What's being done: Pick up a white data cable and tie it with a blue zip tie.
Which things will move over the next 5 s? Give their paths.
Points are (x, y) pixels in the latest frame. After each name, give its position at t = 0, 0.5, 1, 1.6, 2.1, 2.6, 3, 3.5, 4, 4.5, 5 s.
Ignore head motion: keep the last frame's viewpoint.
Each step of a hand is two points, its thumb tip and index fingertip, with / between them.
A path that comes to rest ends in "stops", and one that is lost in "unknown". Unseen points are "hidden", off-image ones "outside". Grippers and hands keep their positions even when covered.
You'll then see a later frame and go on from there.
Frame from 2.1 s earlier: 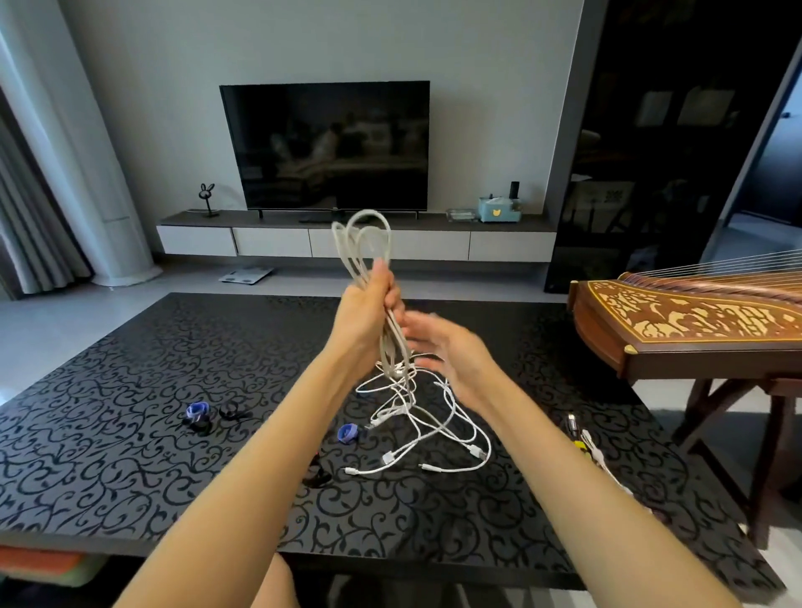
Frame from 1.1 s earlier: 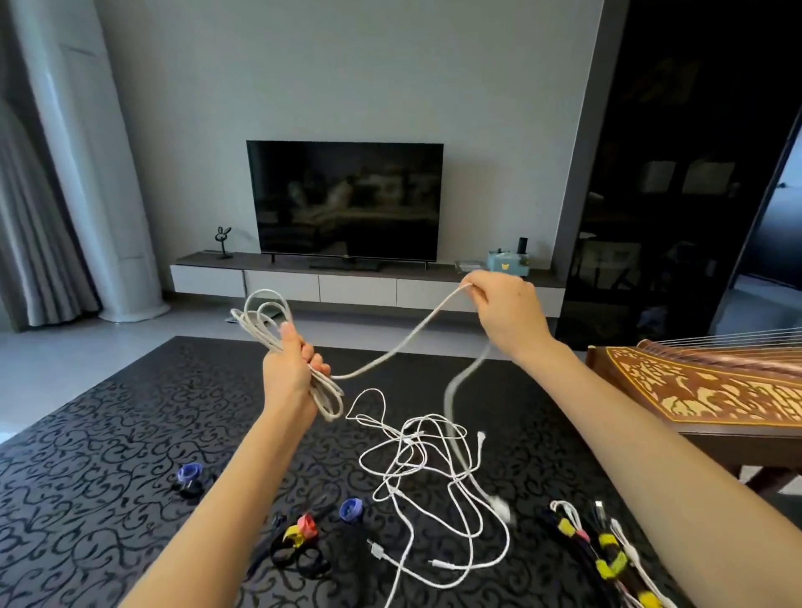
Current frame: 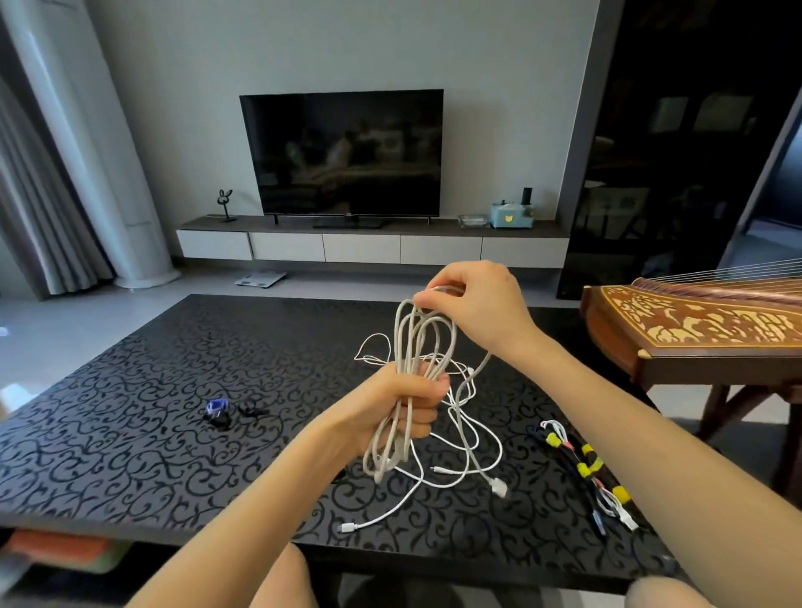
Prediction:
thick off-white data cable: (406, 382) (417, 374) (400, 345) (359, 331) (366, 330) (406, 352) (397, 372) (399, 378) (397, 439) (358, 447) (339, 481)
left hand: (456, 392)/(426, 387) (445, 365)/(459, 376) (429, 306)/(428, 322) (350, 288)/(362, 316) (379, 287)/(371, 321) (424, 299)/(426, 353) (423, 340)/(424, 370) (425, 346)/(420, 375) (440, 445)/(411, 456) (387, 448)/(387, 430) (342, 491)/(338, 480)
right hand: (413, 290)/(423, 297) (424, 273)/(439, 312) (449, 328)/(413, 370) (445, 433)/(397, 403) (421, 368)/(417, 383) (397, 359)/(410, 386) (426, 369)/(429, 381) (404, 385)/(399, 403) (448, 431)/(439, 410) (385, 462)/(407, 469) (350, 494)/(355, 496)

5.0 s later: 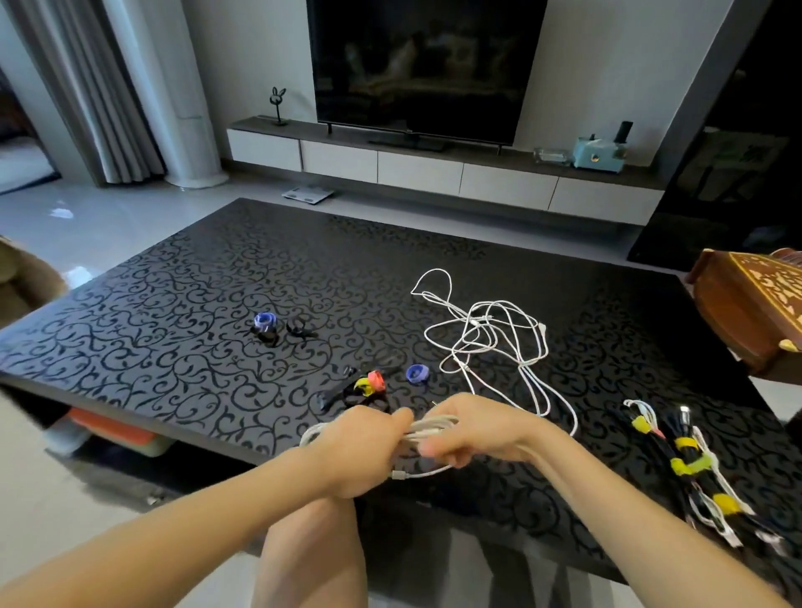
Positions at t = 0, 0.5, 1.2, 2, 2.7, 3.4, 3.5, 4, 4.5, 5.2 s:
thick off-white data cable: (401, 432) (284, 369) (453, 400) (518, 438) (525, 457) (578, 449) (599, 474) (597, 487) (578, 478) (561, 488)
blue hook-and-loop cable tie: (417, 374) (414, 369) (509, 386) (556, 383) (567, 430) (603, 426) (621, 448) (634, 450) (621, 446) (590, 462)
left hand: (402, 442)/(399, 429) (306, 341)/(295, 355) (491, 394)/(479, 404) (536, 436)/(524, 433) (541, 386)/(558, 438) (615, 400)/(596, 443) (641, 432)/(619, 475) (626, 445)/(604, 483) (608, 436)/(585, 476) (592, 438)/(561, 479)
right hand: (416, 451)/(420, 453) (417, 370)/(422, 369) (506, 366)/(497, 380) (555, 393)/(544, 387) (552, 422)/(550, 400) (598, 439)/(612, 461) (622, 447)/(609, 433) (635, 415)/(648, 411) (629, 410)/(645, 417) (598, 434)/(588, 430)

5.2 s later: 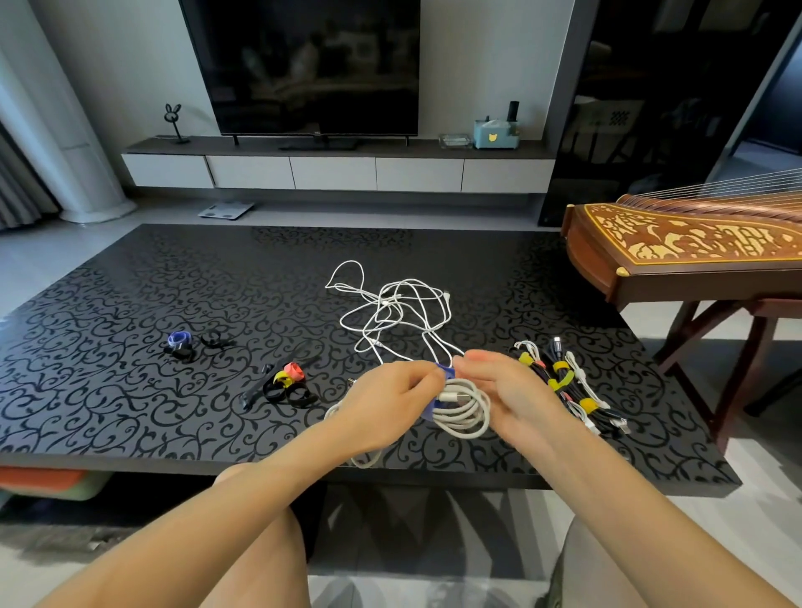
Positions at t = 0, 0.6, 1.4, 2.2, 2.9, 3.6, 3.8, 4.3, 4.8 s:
thick off-white data cable: (420, 411) (423, 422) (413, 424) (460, 411) (455, 379) (445, 376) (445, 372) (464, 367) (471, 355)
blue hook-and-loop cable tie: (439, 386) (447, 391) (462, 377) (495, 382) (484, 361) (473, 365) (479, 359) (492, 358) (501, 342)
left hand: (439, 367)/(419, 404) (453, 375)/(441, 418) (464, 394)/(453, 417) (480, 371)/(479, 388) (484, 379)/(472, 371) (452, 340)/(458, 361) (463, 339)/(461, 358) (456, 367)/(458, 370) (496, 344)/(475, 359)
right hand: (448, 364)/(446, 364) (443, 372)/(435, 391) (443, 315)/(459, 325) (471, 317)/(491, 338) (502, 334)/(491, 342) (491, 405)/(510, 407) (484, 391)/(513, 396) (479, 373)/(514, 378) (511, 354)/(540, 393)

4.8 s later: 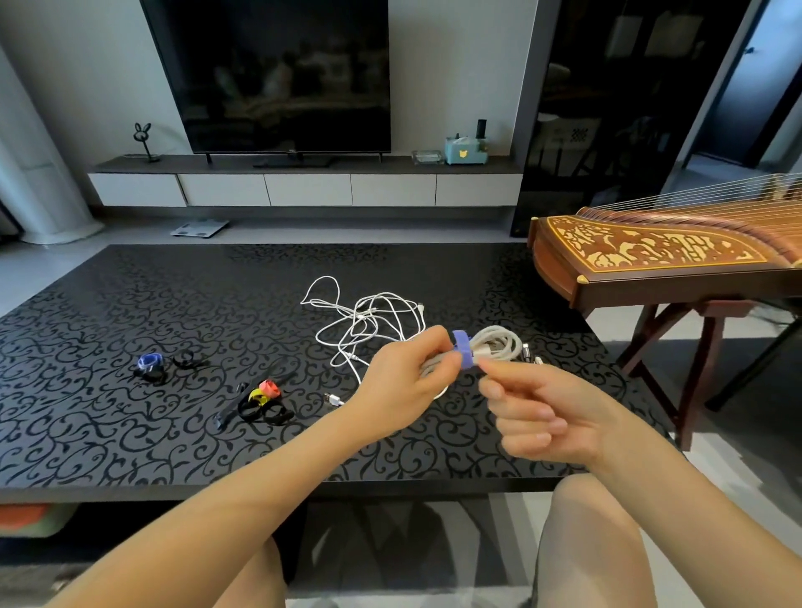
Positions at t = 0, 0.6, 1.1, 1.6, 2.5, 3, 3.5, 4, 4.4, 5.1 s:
thick off-white data cable: (436, 364) (422, 364) (421, 352) (332, 362) (299, 367) (328, 360) (384, 349) (448, 369) (440, 378) (383, 397)
blue hook-and-loop cable tie: (462, 350) (445, 327) (425, 316) (366, 333) (295, 352) (335, 339) (384, 321) (447, 338) (437, 353) (383, 360)
blue hook-and-loop cable tie: (149, 361) (149, 361) (149, 361) (149, 361) (232, 356) (240, 325) (340, 317) (395, 344) stops
bunch of black cable ties: (169, 369) (169, 369) (169, 369) (169, 369) (224, 379) (231, 386) stops
left hand: (459, 352)/(440, 368) (447, 323)/(452, 341) (431, 319)/(417, 341) (226, 358)/(227, 359) (238, 360)/(236, 354) (233, 319)/(245, 327) (344, 328)/(340, 314) (375, 360)/(384, 354) (392, 360)/(400, 355) (387, 332)/(416, 341)
right hand: (471, 361)/(497, 397) (453, 334)/(441, 335) (425, 309)/(422, 350) (326, 324)/(333, 352) (293, 345)/(293, 360) (322, 340)/(329, 355) (356, 314)/(358, 333) (422, 340)/(433, 367) (416, 348)/(429, 367) (413, 353)/(397, 320)

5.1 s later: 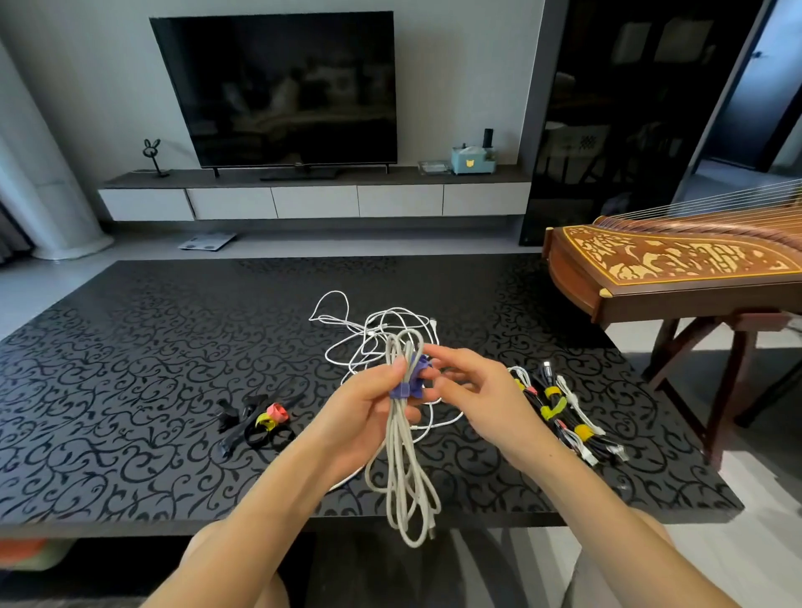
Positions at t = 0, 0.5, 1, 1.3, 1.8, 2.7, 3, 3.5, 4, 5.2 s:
thick off-white data cable: (402, 432) (402, 445) (398, 443) (407, 437) (406, 390) (416, 406) (408, 403) (420, 409) (402, 380) (426, 363)
blue hook-and-loop cable tie: (401, 390) (407, 401) (402, 397) (411, 394) (387, 354) hidden hidden (393, 462) hidden hidden
blue hook-and-loop cable tie: (421, 372) (449, 369) (435, 382) (462, 361) (520, 326) (441, 355) (466, 343) (444, 355) (442, 379) (467, 362)
left hand: (405, 359)/(437, 369) (428, 374)/(455, 376) (425, 368)/(444, 380) (426, 365)/(438, 385) (397, 318)/(409, 331) (428, 381)/(411, 390) (421, 346)/(416, 405) (444, 358)/(454, 392) (402, 334)/(407, 365) (449, 344)/(452, 338)
right hand: (433, 380)/(416, 345) (440, 366)/(422, 368) (432, 381)/(436, 374) (457, 347)/(446, 365) (503, 336)/(509, 349) (442, 358)/(457, 376) (452, 362)/(448, 379) (454, 382)/(452, 393) (452, 397)/(442, 385) (476, 347)/(460, 354)

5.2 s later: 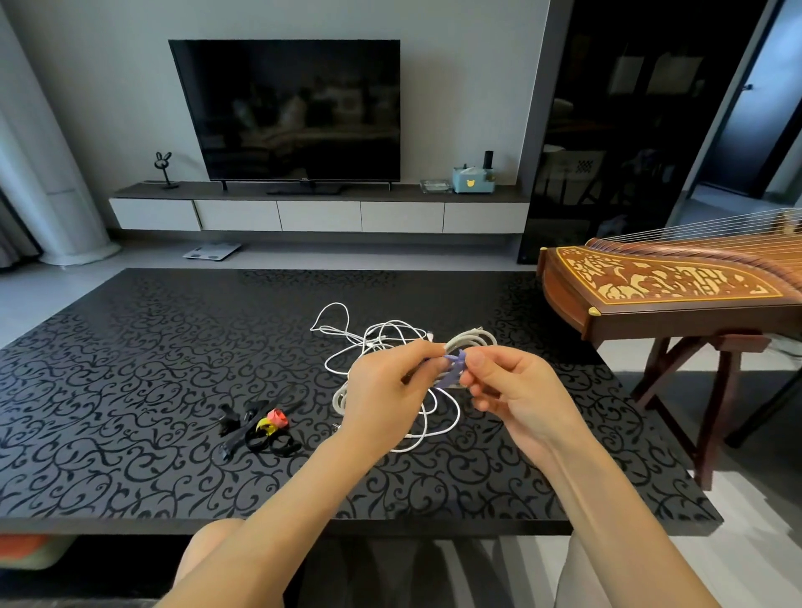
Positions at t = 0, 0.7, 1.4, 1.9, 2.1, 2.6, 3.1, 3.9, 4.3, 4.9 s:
thick off-white data cable: (420, 370) (423, 380) (439, 384) (428, 389) (421, 391) (419, 378) (420, 403) (431, 399) (444, 370) (441, 366)
blue hook-and-loop cable tie: (454, 367) (464, 373) (472, 371) (462, 368) (457, 370) (450, 367) (444, 369) (457, 367) (452, 344) (465, 345)
left hand: (441, 353)/(444, 348) (448, 361)/(458, 364) (464, 392)/(464, 347) (450, 381)/(436, 384) (454, 383)/(429, 393) (431, 406)/(420, 390) (444, 393)/(463, 395) (445, 381)/(456, 395) (438, 359)/(446, 359) (450, 348)/(457, 369)
right hand: (464, 355)/(450, 362) (467, 340)/(453, 345) (485, 348)/(473, 353) (486, 329)/(476, 338) (465, 340)/(468, 356) (459, 376)/(464, 380) (466, 374)/(454, 355) (493, 366)/(482, 374) (462, 349)/(474, 353) (475, 347)/(477, 354)

